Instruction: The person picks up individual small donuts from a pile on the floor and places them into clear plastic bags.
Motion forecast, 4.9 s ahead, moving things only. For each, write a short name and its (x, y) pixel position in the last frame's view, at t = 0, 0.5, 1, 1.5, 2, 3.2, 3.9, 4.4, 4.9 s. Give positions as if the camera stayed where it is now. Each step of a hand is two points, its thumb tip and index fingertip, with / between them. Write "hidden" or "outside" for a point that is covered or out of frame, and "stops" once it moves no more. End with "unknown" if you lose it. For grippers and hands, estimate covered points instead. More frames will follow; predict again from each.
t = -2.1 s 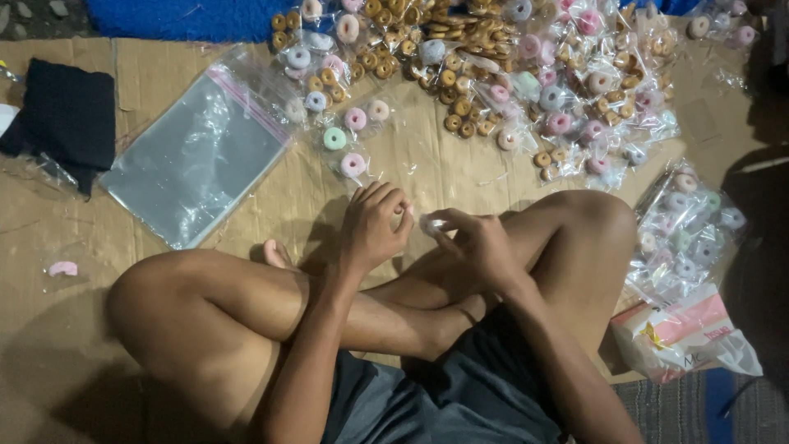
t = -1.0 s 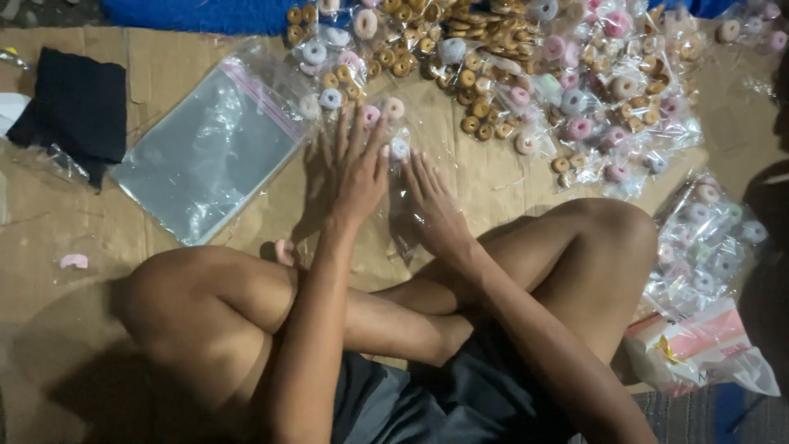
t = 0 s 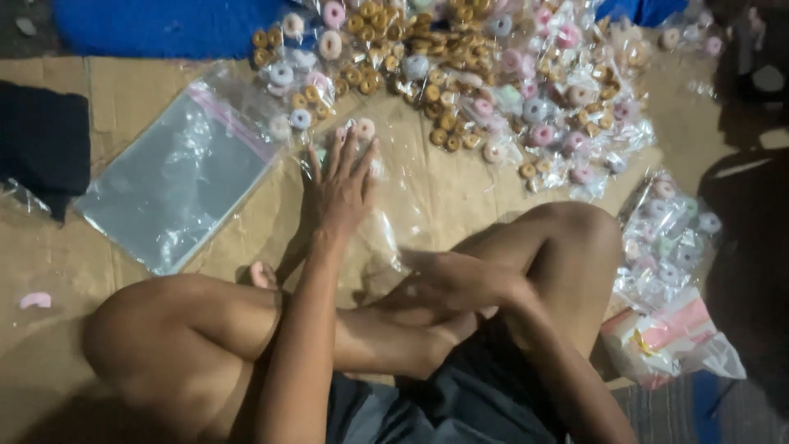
peach wrapped donut: (494, 153) (494, 145) (489, 158) (456, 233) (413, 215) (382, 149) (385, 142) stops
left hand: (373, 172)/(378, 142) (427, 228)/(412, 178) (412, 230)/(409, 223) (414, 226)/(410, 225) (416, 213)/(412, 215) (371, 160)/(363, 132) (367, 166)/(366, 135) (366, 162)/(359, 129) (362, 155)/(346, 119)
right hand: (413, 298)/(395, 259) (487, 164)/(507, 146) (485, 172)/(494, 150) (466, 233)/(460, 221) (414, 216)/(406, 222) (404, 167)/(397, 168) (381, 166)/(394, 154) (379, 201)/(372, 168) (384, 197)/(380, 170)

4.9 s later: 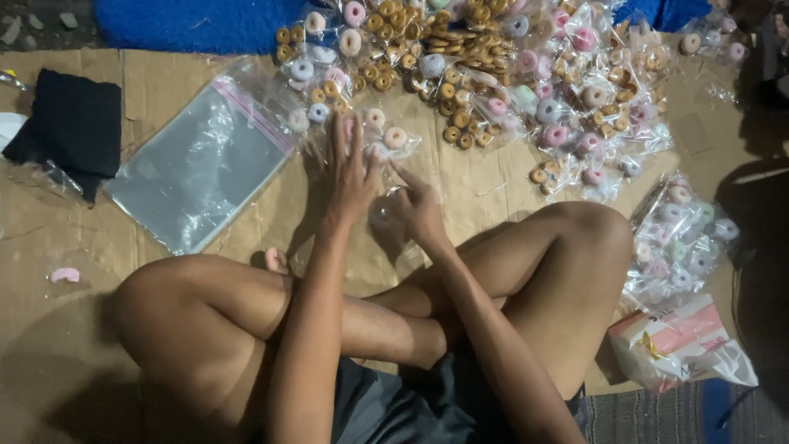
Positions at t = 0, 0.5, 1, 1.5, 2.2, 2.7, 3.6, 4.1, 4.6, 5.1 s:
pink wrapped donut: (497, 106) (497, 106) (497, 106) (497, 97) (505, 139) (516, 157) (389, 196) (401, 195) hidden hidden
left hand: (377, 150)/(363, 115) (388, 157)/(386, 122) (395, 152)/(404, 130) (414, 228)/(408, 193) (397, 225)/(400, 209) (403, 224)/(401, 224) (384, 187)/(375, 195) (371, 183)/(365, 153) (358, 187)/(348, 151) (359, 184)/(347, 152)
right hand: (396, 193)/(394, 166) (395, 207)/(389, 176) (506, 191)/(507, 189) (505, 112)/(505, 105) (528, 121)/(515, 113) (494, 155)/(509, 153) (407, 237)/(394, 185) (395, 228)/(395, 189) (409, 233)/(400, 194) (400, 225)/(396, 213)

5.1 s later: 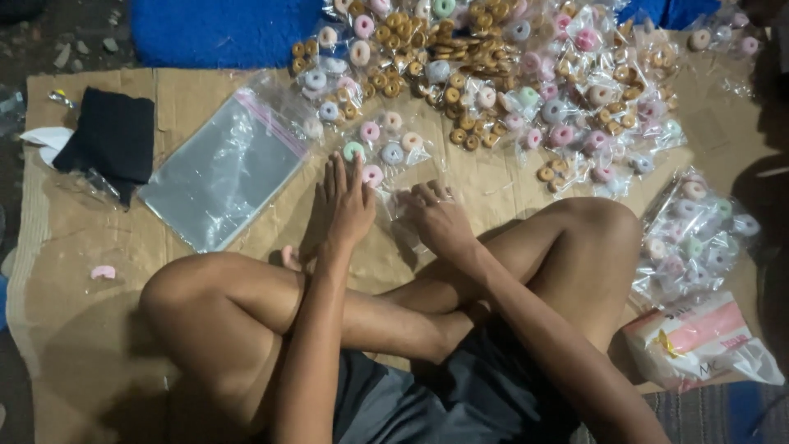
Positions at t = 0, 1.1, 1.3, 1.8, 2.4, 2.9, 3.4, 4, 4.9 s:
lilac-pink wrapped donut: (533, 138) (533, 138) (534, 143) (516, 174) (439, 184) (424, 173) (424, 166) stops
left hand: (370, 185)/(357, 154) (395, 194)/(397, 161) (393, 195)/(397, 160) (421, 232)/(421, 212) (428, 205)/(425, 207) (396, 167)/(403, 162) (409, 169)/(414, 149) (395, 160)/(401, 135) (388, 151)/(398, 133)
right hand: (410, 224)/(405, 212) (525, 177)/(530, 155) (509, 160)/(541, 134) (532, 174)/(530, 150) (441, 224)/(431, 187) (456, 230)/(445, 213) (435, 225)/(436, 176) (425, 227)/(407, 186) (433, 235)/(395, 198)

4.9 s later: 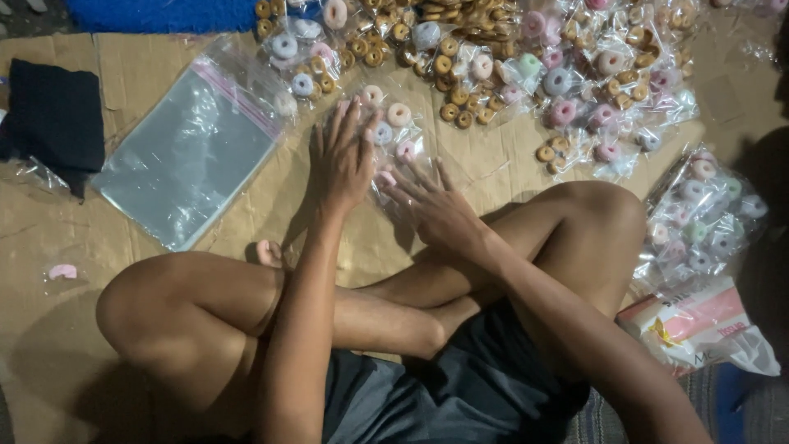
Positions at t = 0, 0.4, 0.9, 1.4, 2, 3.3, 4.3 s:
mint green wrapped donut: (528, 65) (528, 65) (528, 65) (528, 65) (528, 65) (528, 65) (471, 192)
left hand: (369, 132)/(380, 109) (369, 132)/(374, 109) (371, 131)/(376, 109) (369, 131)/(375, 110) (399, 158)/(400, 124) (400, 150)/(404, 117) (421, 207)/(414, 205)
right hand: (421, 222)/(379, 184) (413, 201)/(391, 183) (406, 196)/(410, 169) (420, 176)/(420, 160) (415, 175)/(408, 160) (511, 137)/(497, 118) (486, 190)/(481, 191)

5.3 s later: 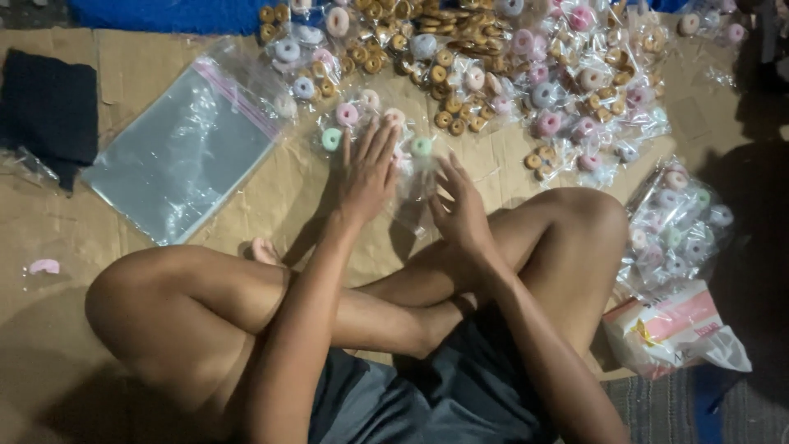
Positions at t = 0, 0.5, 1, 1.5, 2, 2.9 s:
left hand: (393, 161)/(397, 129) (391, 155)/(391, 123) (374, 145)/(373, 114) (373, 141)/(370, 112) (373, 143)/(372, 114) (384, 148)/(377, 112)
right hand: (431, 195)/(437, 155) (429, 214)/(441, 163) (429, 227)/(407, 181) (417, 215)/(404, 169) (405, 221)/(410, 167) (395, 228)/(383, 183)

